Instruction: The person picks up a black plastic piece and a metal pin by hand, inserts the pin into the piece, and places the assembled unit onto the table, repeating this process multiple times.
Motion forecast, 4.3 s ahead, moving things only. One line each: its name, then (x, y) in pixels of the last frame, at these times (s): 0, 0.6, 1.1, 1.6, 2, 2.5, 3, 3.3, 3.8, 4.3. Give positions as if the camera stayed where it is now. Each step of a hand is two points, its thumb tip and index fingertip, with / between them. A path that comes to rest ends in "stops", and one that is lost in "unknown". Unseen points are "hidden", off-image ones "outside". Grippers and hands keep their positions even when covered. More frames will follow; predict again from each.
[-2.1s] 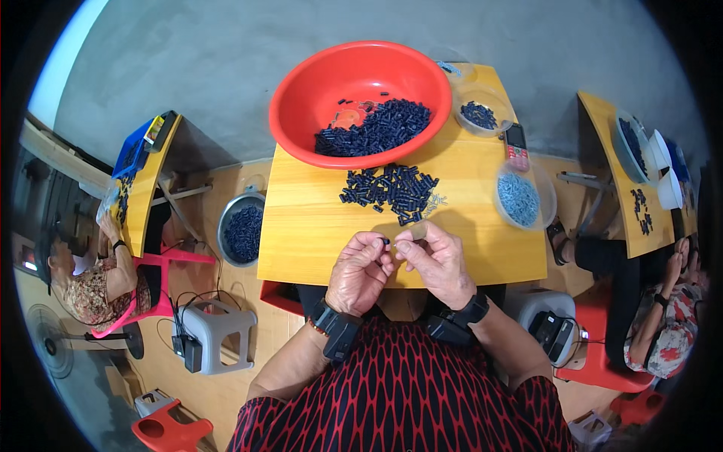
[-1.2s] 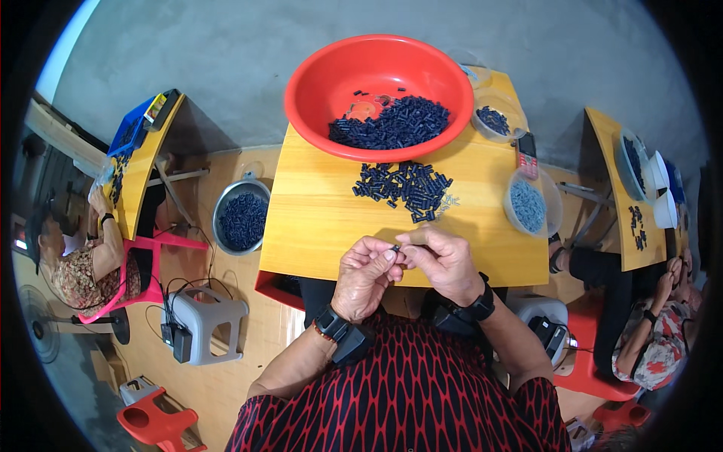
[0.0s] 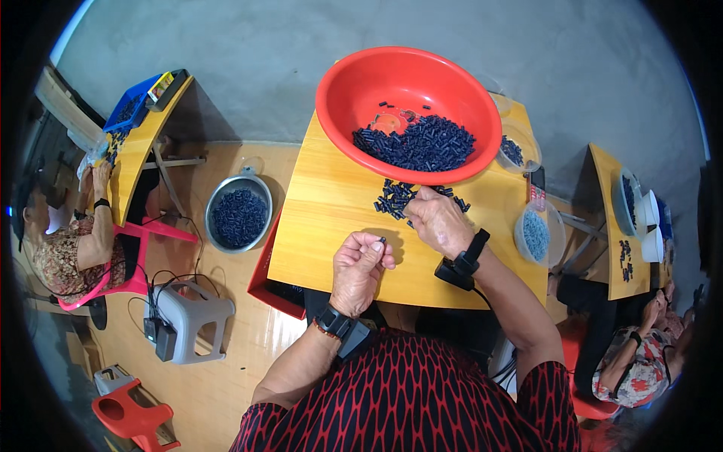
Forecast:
black plastic piece: (383, 241) (382, 239) (384, 233) (387, 234) (387, 235) (388, 236) (405, 255) (418, 265) (435, 273) (437, 279)
black plastic piece: hidden hidden hidden hidden hidden (405, 211) (417, 245) (424, 259) (438, 270) (444, 275)
left hand: (377, 244)/(376, 242) (378, 244)/(378, 240) (381, 235)/(382, 233) (382, 236)/(384, 234) (383, 237)/(384, 233) (384, 238)/(384, 234) (396, 257)/(398, 257) (406, 265)/(414, 269) (422, 271)/(432, 278) (428, 278)/(432, 283)
right hand: (418, 217)/(414, 216) (420, 217)/(417, 216) (426, 210)/(420, 205) (416, 214)/(419, 212) (417, 214)/(419, 212) (415, 214)/(411, 206) (425, 247)/(424, 237) (435, 260)/(433, 251) (446, 270)/(445, 267) (450, 285)/(449, 273)

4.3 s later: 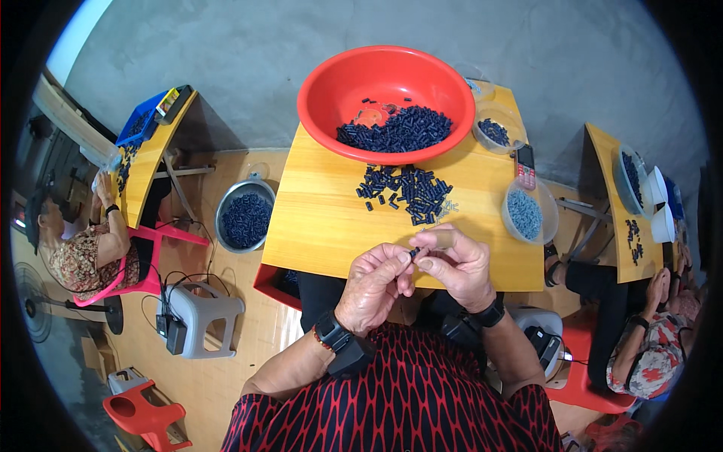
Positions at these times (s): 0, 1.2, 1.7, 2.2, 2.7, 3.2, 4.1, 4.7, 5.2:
black plastic piece: (411, 255) (401, 267) (379, 267) hidden hidden hidden hidden hidden hidden
black plastic piece: hidden hidden hidden hidden hidden hidden hidden (350, 204) (378, 235)
left hand: (401, 254)/(407, 260) (396, 268)/(396, 271) (373, 271)/(373, 272) (254, 261)/(263, 266) (243, 267)/(244, 267) (342, 228)/(340, 204) (356, 203)/(351, 188) (353, 208)/(350, 200) (382, 241)/(375, 226)
right hand: (424, 260)/(420, 247) (398, 283)/(405, 271) (400, 287)/(400, 271) (446, 229)/(445, 225) (449, 231)/(451, 227) (459, 235)/(458, 232) (467, 244)/(466, 242) (468, 244)/(467, 243) (431, 246)/(426, 234)

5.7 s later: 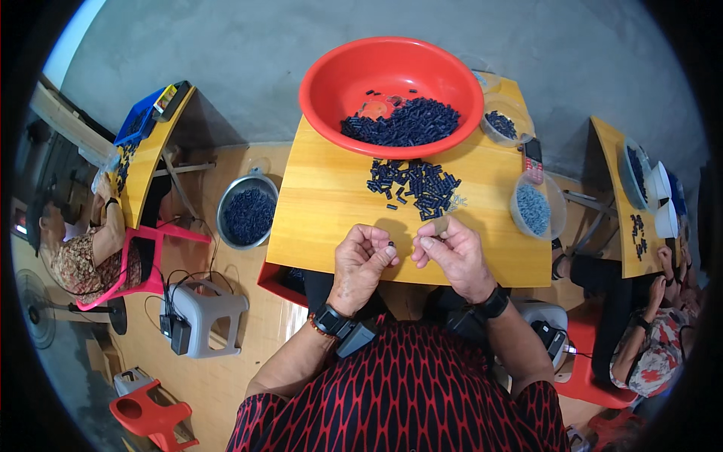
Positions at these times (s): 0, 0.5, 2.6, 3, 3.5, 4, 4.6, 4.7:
black plastic piece: (391, 244) (400, 250) (369, 229) (369, 228) (365, 229) (414, 250) (420, 258) (420, 258)
black plastic piece: hidden hidden hidden hidden (413, 205) (426, 244) (425, 253) (425, 253)
left hand: (392, 247)/(387, 238) (401, 255)/(394, 242) (370, 233)/(368, 228) (371, 232)/(368, 226) (368, 234)/(367, 227) (411, 253)/(409, 248) (418, 262)/(419, 258) (419, 262)/(419, 258)
right hand: (425, 241)/(421, 237) (410, 246)/(405, 242) (393, 193)/(392, 191) (395, 192)/(400, 191) (422, 210)/(418, 204) (435, 244)/(428, 235) (432, 253)/(428, 246) (433, 252)/(429, 246)

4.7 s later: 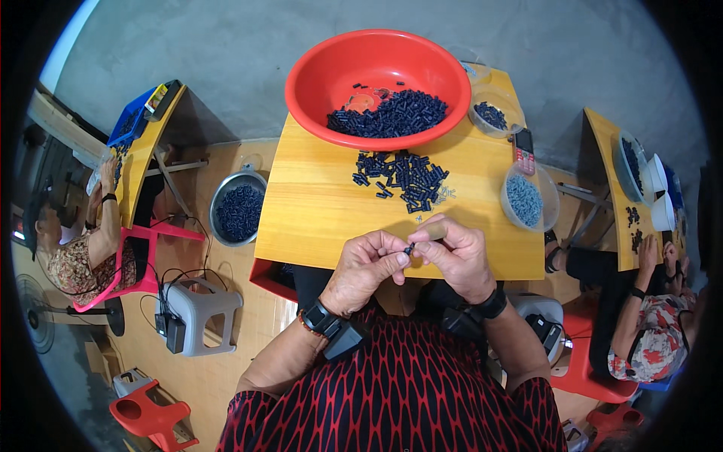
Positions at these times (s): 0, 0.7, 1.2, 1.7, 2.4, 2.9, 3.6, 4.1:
right hand: (419, 245)/(415, 238) (419, 245)/(415, 241) (416, 254)/(411, 250) (418, 256)/(414, 241) (418, 255)/(415, 246) (401, 270)/(401, 246) (414, 251)/(412, 242) (416, 254)/(415, 248)

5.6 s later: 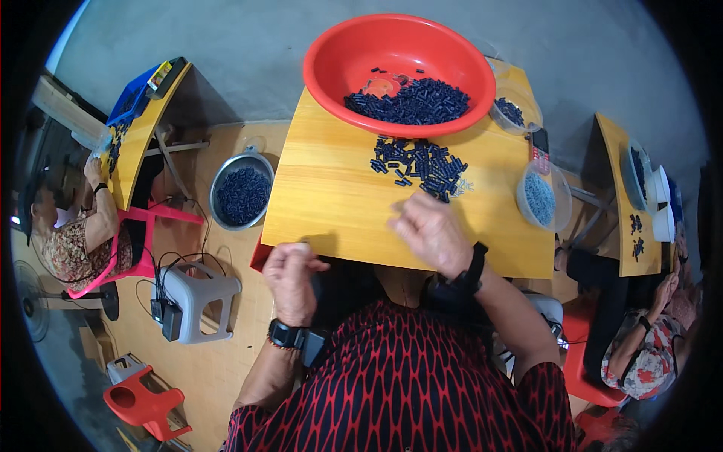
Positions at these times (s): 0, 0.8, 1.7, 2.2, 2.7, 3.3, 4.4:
black plastic piece: hidden (414, 212) (400, 230) (396, 228) (396, 226) (410, 234) (412, 243)
left hand: (301, 246)/(306, 250) (258, 246)/(242, 241) (397, 229)/(399, 225) (392, 227)/(396, 224) (396, 229)/(397, 225) (406, 237)/(407, 232) (411, 245)/(411, 242)
right hand: (397, 224)/(402, 218) (420, 216)/(419, 210) (458, 220)/(458, 217) (455, 206)/(456, 204) (460, 213)/(461, 210) (451, 229)/(451, 226) (425, 244)/(426, 237)

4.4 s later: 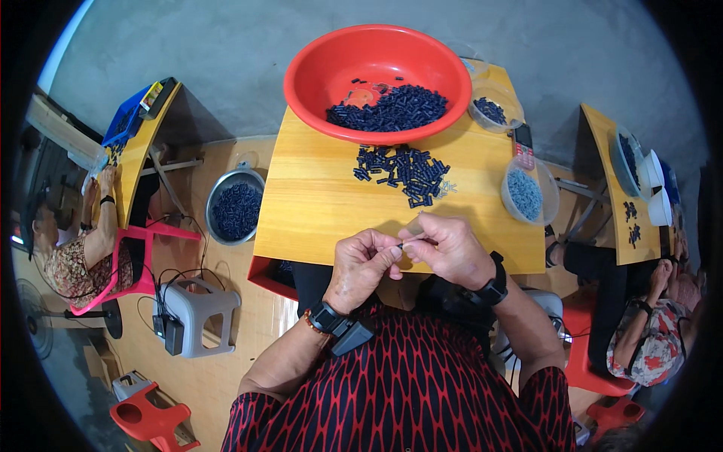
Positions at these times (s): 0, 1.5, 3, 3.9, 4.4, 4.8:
black plastic piece: (399, 246) (344, 214) (354, 209) (383, 229) (385, 234) (388, 233)
black plastic piece: hidden hidden (387, 198) (386, 223) (388, 228) hidden
left hand: (397, 248)/(398, 245) (343, 217)/(341, 213) (353, 214)/(352, 211) (377, 231)/(381, 231) (382, 238)/(380, 233) (387, 237)/(385, 234)
right hand: (410, 246)/(411, 239) (376, 178)/(377, 177) (392, 197)/(387, 194) (395, 223)/(386, 215) (397, 228)/(388, 223) (397, 233)/(389, 230)

